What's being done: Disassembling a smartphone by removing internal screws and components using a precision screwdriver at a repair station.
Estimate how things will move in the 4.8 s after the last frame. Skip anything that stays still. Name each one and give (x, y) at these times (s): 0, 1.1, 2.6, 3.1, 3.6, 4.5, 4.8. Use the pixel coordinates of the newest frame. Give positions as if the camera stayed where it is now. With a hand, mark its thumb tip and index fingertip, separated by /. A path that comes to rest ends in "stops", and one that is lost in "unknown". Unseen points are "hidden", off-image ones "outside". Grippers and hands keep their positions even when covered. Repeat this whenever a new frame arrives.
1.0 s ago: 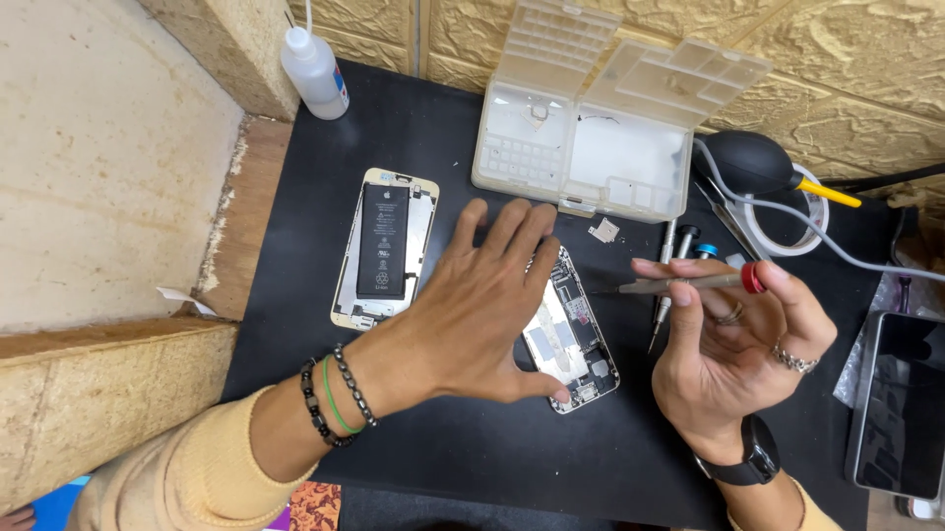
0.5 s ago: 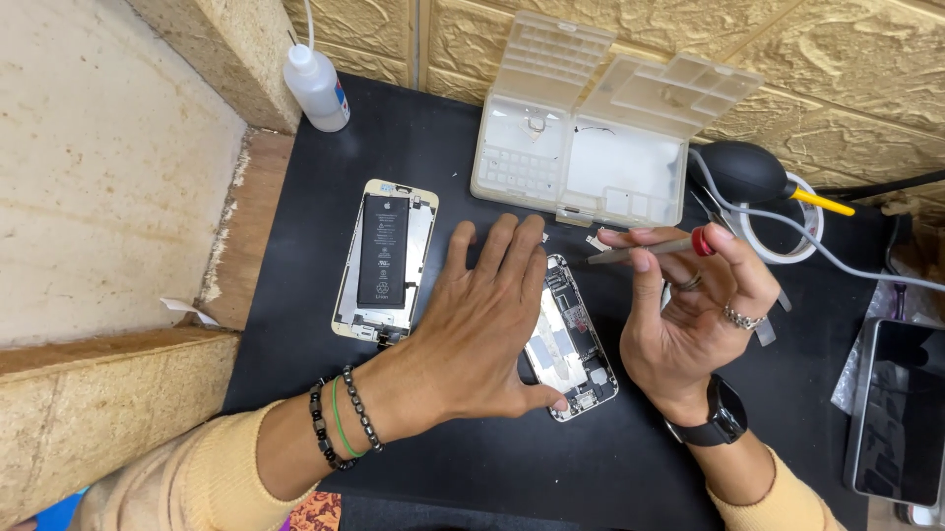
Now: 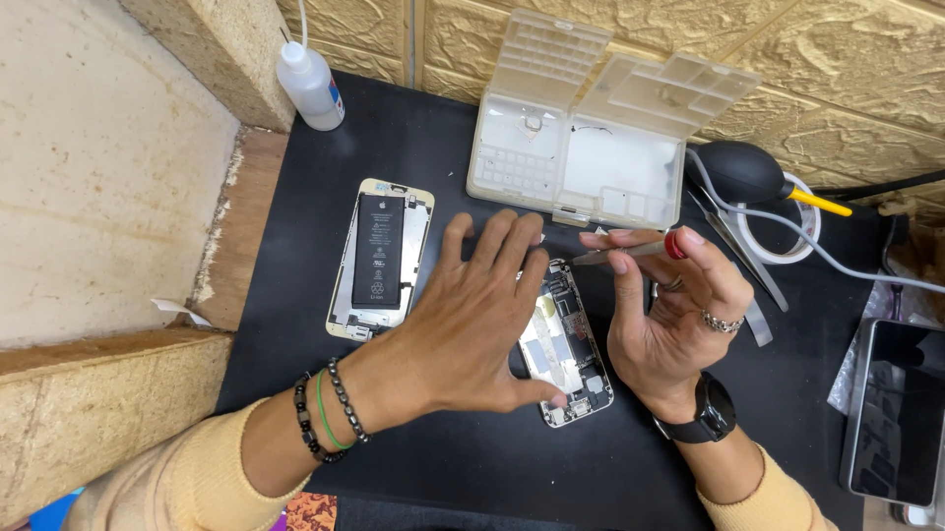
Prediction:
silver precision screwdriver with red cap: (625, 252) (611, 256) (592, 251) (658, 248) (644, 250) (627, 249) (628, 250)
left hand: (564, 404)/(534, 264) (535, 330)/(522, 268) (471, 239)/(492, 231) (537, 317)/(516, 278) (525, 314)/(514, 282) stops
right hand: (623, 253)/(684, 239) (606, 262)/(662, 244) (585, 261)/(635, 232) (644, 246)/(718, 224) (631, 253)/(703, 229) (615, 252)/(683, 231) (619, 254)/(683, 229)

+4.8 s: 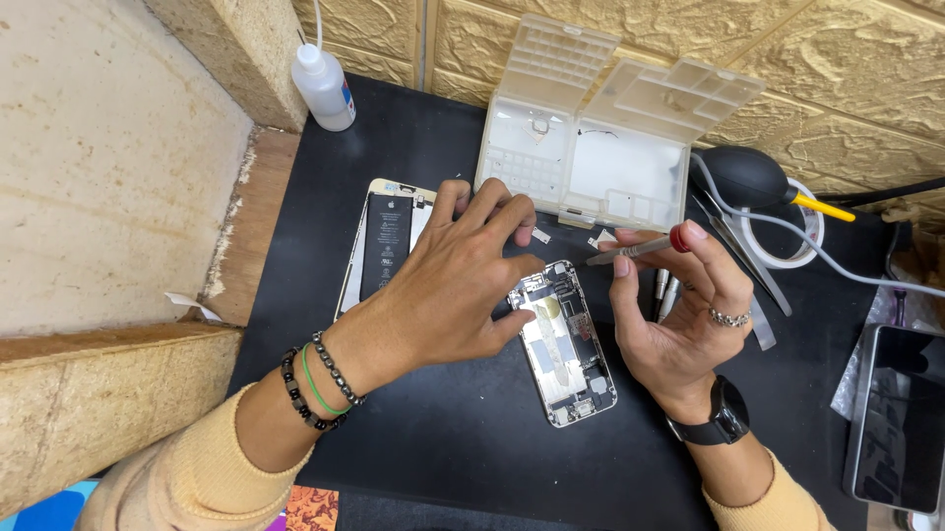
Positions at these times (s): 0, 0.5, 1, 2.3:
silver precision screwdriver with red cap: (633, 251) (638, 248) (639, 249) (655, 241)
left hand: (532, 316)/(520, 283) (532, 316)/(521, 282) (531, 315)/(520, 283) (564, 293)/(551, 291)
right hand: (625, 255)/(689, 230) (631, 254)/(695, 229) (631, 253)/(699, 228) (647, 242)/(735, 198)

